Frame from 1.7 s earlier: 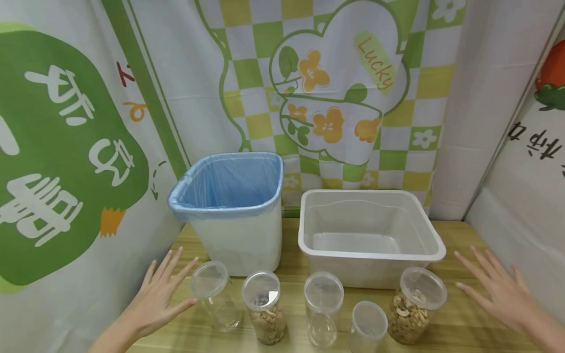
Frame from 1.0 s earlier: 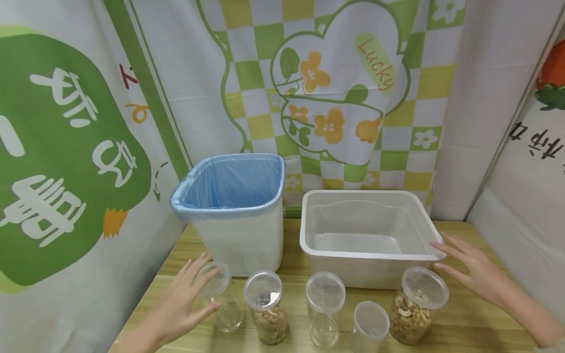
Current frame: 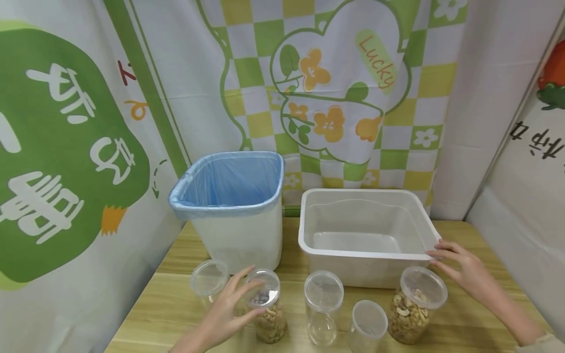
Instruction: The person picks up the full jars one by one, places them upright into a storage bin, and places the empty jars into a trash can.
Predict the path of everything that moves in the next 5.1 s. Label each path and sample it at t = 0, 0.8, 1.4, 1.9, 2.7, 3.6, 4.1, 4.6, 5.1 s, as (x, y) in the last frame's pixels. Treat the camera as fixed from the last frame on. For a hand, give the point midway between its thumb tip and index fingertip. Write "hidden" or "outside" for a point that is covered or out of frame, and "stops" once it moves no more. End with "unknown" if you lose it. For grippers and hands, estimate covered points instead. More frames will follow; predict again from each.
slim clear jar of nuts: (267, 308) (268, 306) (269, 269) (275, 240) (316, 202) (331, 218) (335, 226) (335, 232) (334, 233)
left hand: (257, 292) (262, 284) (263, 247) (270, 215) (317, 171) (333, 192) (335, 209) (334, 220) (331, 223)

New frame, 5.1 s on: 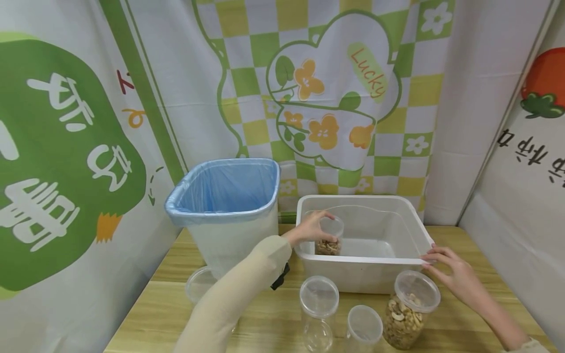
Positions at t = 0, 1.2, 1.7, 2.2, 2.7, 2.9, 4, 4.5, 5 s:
left hand: (326, 228) (340, 231) (362, 254) (391, 284) (408, 294) (410, 294) (416, 298) stops

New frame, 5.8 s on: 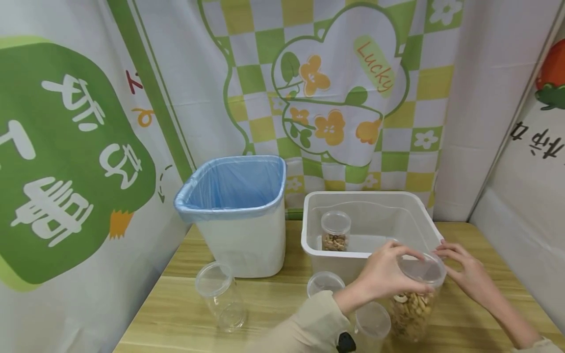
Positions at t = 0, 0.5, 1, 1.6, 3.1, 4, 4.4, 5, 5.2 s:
wide clear jar of cashews: (416, 297) (415, 269) (407, 237) (391, 206) (372, 232) (375, 234) (373, 236) stops
left hand: (417, 272) (415, 240) (408, 203) (392, 179) (373, 220) (374, 227) (369, 230) (370, 224) (369, 221)
right hand: (423, 257) (424, 256) (420, 258) (420, 258) (420, 259) (420, 259) (420, 259) (418, 252) (415, 249)

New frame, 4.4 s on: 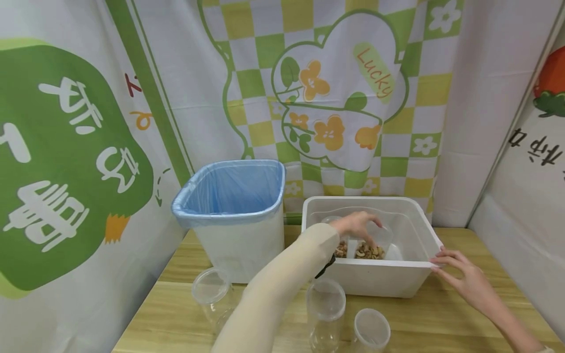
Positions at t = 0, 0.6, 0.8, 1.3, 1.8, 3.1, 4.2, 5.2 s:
small frosted empty jar: (369, 333) (369, 333) (369, 333) (369, 333) (369, 333) (369, 333) (372, 326) (375, 255)
left hand: (368, 235) (370, 230) (369, 227) (349, 220) (303, 218) (196, 218) (190, 216) (190, 217)
right hand: (420, 265) (418, 258) (415, 255) (395, 253) (367, 265) (361, 322) (360, 320) (375, 246)

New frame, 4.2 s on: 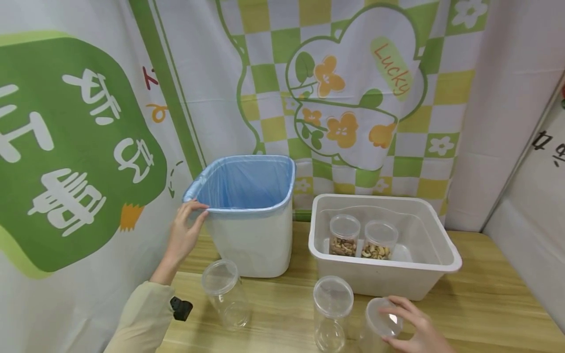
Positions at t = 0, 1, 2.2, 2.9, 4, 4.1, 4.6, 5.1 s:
small frosted empty jar: (380, 327) (385, 255) (325, 185) (286, 169) hidden hidden hidden hidden
right hand: (369, 320) (387, 247) (331, 171) (287, 154) (282, 185) (284, 190) (289, 218) (298, 250)

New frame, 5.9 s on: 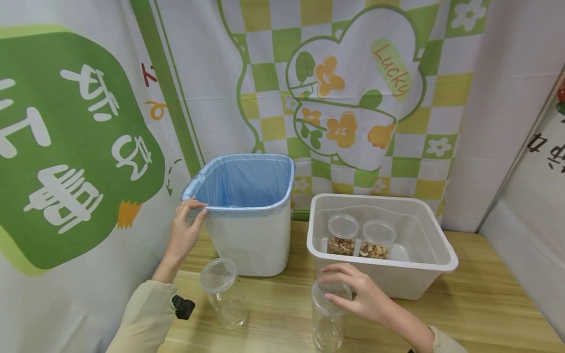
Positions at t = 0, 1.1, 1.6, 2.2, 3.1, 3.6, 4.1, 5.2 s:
tall clear empty jar: (329, 314) (329, 312) (329, 313) (330, 301) (331, 261) (326, 245) (323, 214) (299, 156)
right hand: (314, 286) (320, 305) (318, 305) (323, 283) (330, 247) (326, 229) (328, 197) (310, 133)

